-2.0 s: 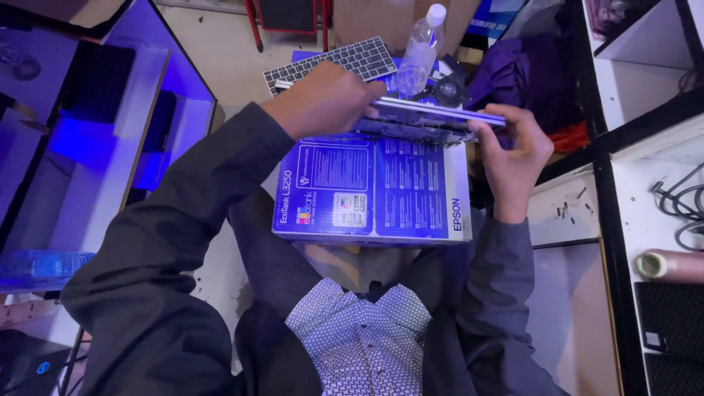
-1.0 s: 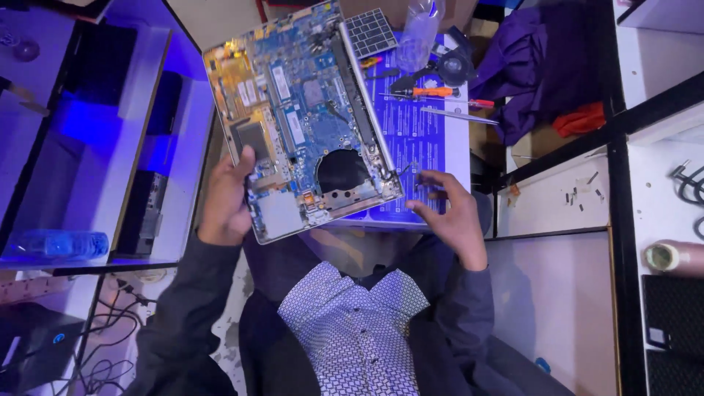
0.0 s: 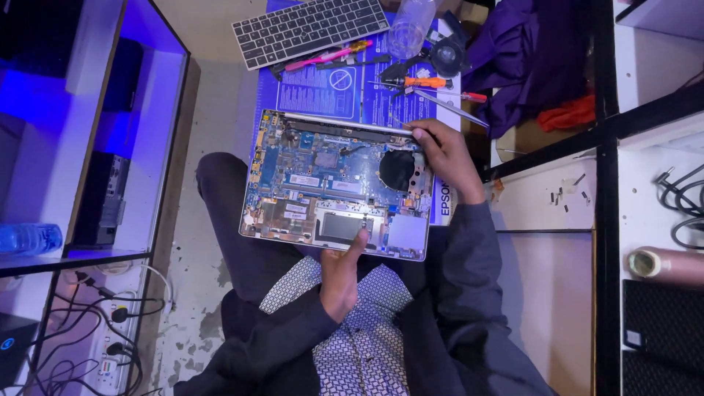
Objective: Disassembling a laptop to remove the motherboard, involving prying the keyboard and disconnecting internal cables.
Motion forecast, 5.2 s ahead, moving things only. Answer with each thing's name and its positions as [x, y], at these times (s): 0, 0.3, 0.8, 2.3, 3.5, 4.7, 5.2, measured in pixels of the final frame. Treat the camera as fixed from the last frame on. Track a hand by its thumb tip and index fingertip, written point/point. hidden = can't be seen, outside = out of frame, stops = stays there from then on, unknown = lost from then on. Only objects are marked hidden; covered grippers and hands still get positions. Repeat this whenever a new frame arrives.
left hand: [360, 233]/[348, 220] [373, 232]/[367, 225] [380, 243]/[378, 240] [292, 272]/[290, 269] [257, 208]/[248, 208] [263, 211]/[251, 210] [256, 199]/[243, 204]
right hand: [417, 128]/[405, 126] [405, 124]/[396, 119] [386, 202]/[390, 175] [386, 200]/[390, 176] [385, 194]/[393, 179] [458, 93]/[455, 89] [473, 102]/[468, 97]

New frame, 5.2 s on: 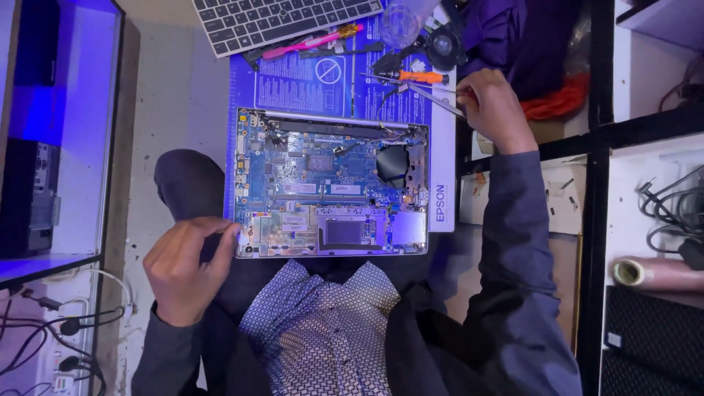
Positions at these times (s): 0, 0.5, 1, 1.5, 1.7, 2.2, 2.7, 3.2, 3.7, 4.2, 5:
long red-handled screwdriver: [436, 88] [442, 82] [430, 81] [441, 60] [451, 63] [449, 69] [472, 42] [483, 69] [523, 164] [367, 157] [225, 189]
orange precision screwdriver: [416, 76] [416, 76] [389, 71] [377, 48] [385, 43] [394, 62] [399, 92] [386, 102] stops
left hand: [238, 223]/[223, 230] [311, 189]/[301, 188] [397, 92]/[390, 89] [388, 89]/[361, 90] [380, 77]/[351, 64] [405, 61]/[402, 54] [403, 83]/[407, 61] [375, 37]/[381, 45] [319, 49]/[326, 55] [231, 243]/[228, 229] [242, 243]/[228, 229]
right hand: [466, 98]/[462, 93] [474, 93]/[478, 86] [460, 100]/[472, 92] [466, 87]/[473, 80] [475, 89]/[483, 83] [475, 94]/[473, 89] [496, 90]/[479, 91] [530, 118]/[510, 111] [579, 157]/[555, 149] [391, 146]/[396, 103] [215, 184]/[210, 136]

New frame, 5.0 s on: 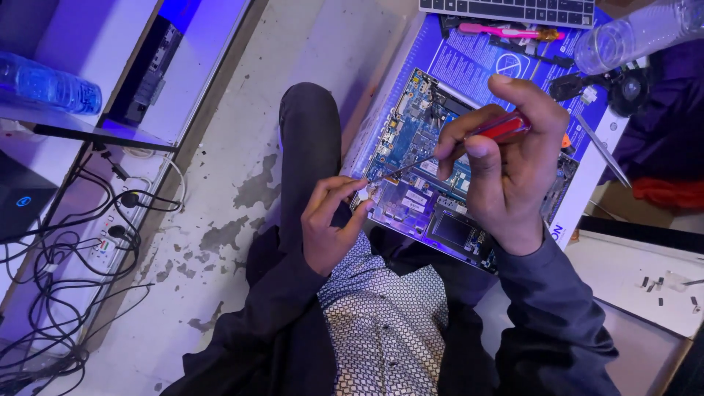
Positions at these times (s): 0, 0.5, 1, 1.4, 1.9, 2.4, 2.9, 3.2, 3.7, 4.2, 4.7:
long red-handled screwdriver: [456, 148] [444, 151] [437, 187] hidden hidden hidden hidden hidden hidden [512, 165] [660, 187]
left hand: [370, 200]/[364, 181] [369, 201]/[363, 181] [369, 200]/[365, 179] [374, 192]/[387, 172] [368, 168]/[337, 188] [378, 186]/[351, 197] [367, 179]/[338, 197] [383, 177]/[355, 202] [376, 173]/[378, 195] [388, 202]/[386, 161] [405, 189]/[402, 180]
right hand: [478, 141]/[496, 91] [451, 145]/[480, 128] [461, 190]/[456, 196] [450, 181]/[370, 185] [383, 183]/[423, 175] [407, 199]/[424, 193] [403, 182]/[408, 166] [440, 161]/[420, 157] [417, 185]/[454, 161] [482, 167]/[501, 154] outside/[663, 162]

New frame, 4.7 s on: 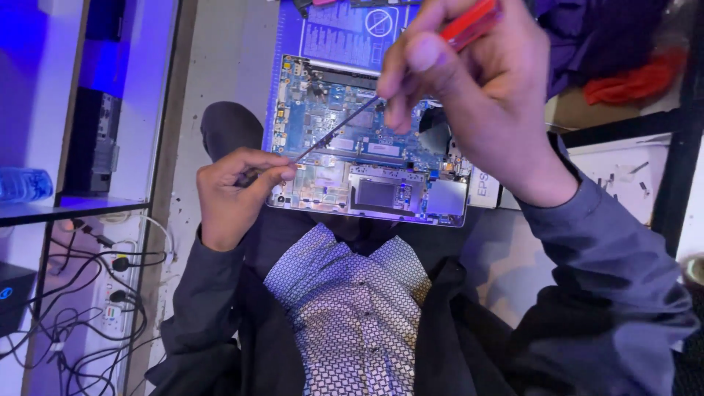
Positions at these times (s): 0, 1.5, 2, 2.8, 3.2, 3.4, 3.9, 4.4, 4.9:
long red-handled screwdriver: [405, 82] [500, 128] [581, 134] [462, 175] [461, 166] [449, 163] [520, 168] [522, 88] outside
left hand: [291, 169]/[286, 161] [389, 177]/[401, 162] [381, 166]/[388, 145] [302, 169]/[274, 139] [298, 163]/[278, 135] [298, 161]/[279, 134] [301, 155]/[290, 128] [332, 116]/[332, 88] [333, 129]/[332, 96]
right hand: [415, 46]/[413, 58] [538, 117]/[500, 99] [634, 121]/[594, 95] [418, 177]/[434, 147] [410, 174]/[429, 151] [412, 173]/[430, 150] [477, 159]/[495, 130] [557, 51]/[561, 60] outside

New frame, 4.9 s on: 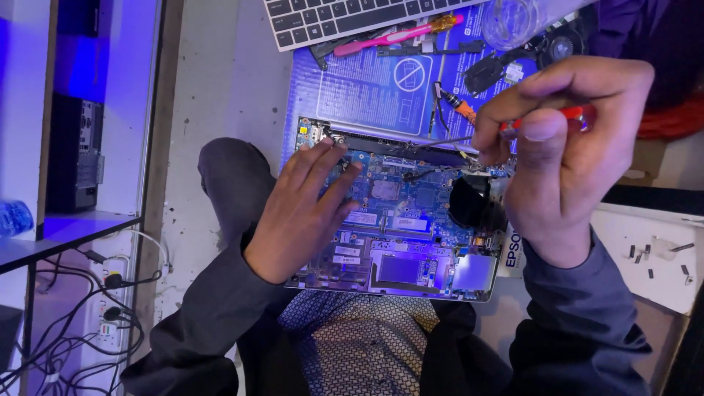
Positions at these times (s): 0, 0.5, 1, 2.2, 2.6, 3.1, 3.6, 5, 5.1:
long red-handled screwdriver: [500, 128] [494, 129] [491, 132] hidden hidden [459, 157] [476, 164] [583, 170] [625, 150]
left hand: [357, 203]/[357, 168] [363, 205]/[360, 168] [369, 202]/[368, 160] [437, 172]/[420, 165] [434, 174]/[440, 167] [429, 166]/[419, 166] [425, 154]/[426, 152] [383, 178]/[388, 170] [378, 173]/[380, 163]
right hand: [546, 118]/[553, 93] [536, 116]/[541, 92] [528, 117]/[532, 95] [412, 155]/[472, 120] [416, 195]/[432, 157] [428, 161]/[450, 114] [428, 176]/[437, 119] [657, 142]/[657, 102] outside

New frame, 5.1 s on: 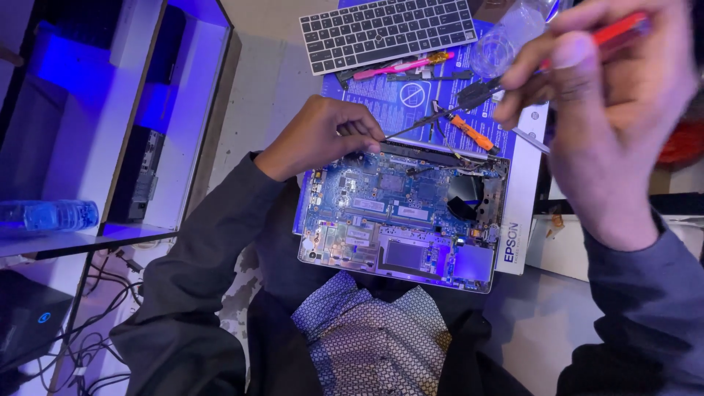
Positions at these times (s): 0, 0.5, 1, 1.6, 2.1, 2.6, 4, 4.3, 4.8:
long red-handled screwdriver: [520, 78] [671, 197] [632, 186] [626, 190] [584, 196] [375, 163] [374, 160] [375, 153] [388, 135]
left hand: [382, 149]/[383, 141] [400, 109]/[418, 115] [504, 177]/[511, 167] [520, 229]/[512, 217] [328, 167]/[337, 158] [334, 159]/[337, 151] [328, 151]/[333, 146] stops
right hand: [579, 39]/[576, 30] outside outside/[689, 134] outside/[665, 148] [605, 138]/[576, 140] [362, 168]/[352, 154] [360, 160]/[343, 151] [358, 159]/[344, 154] [365, 141]/[357, 141]

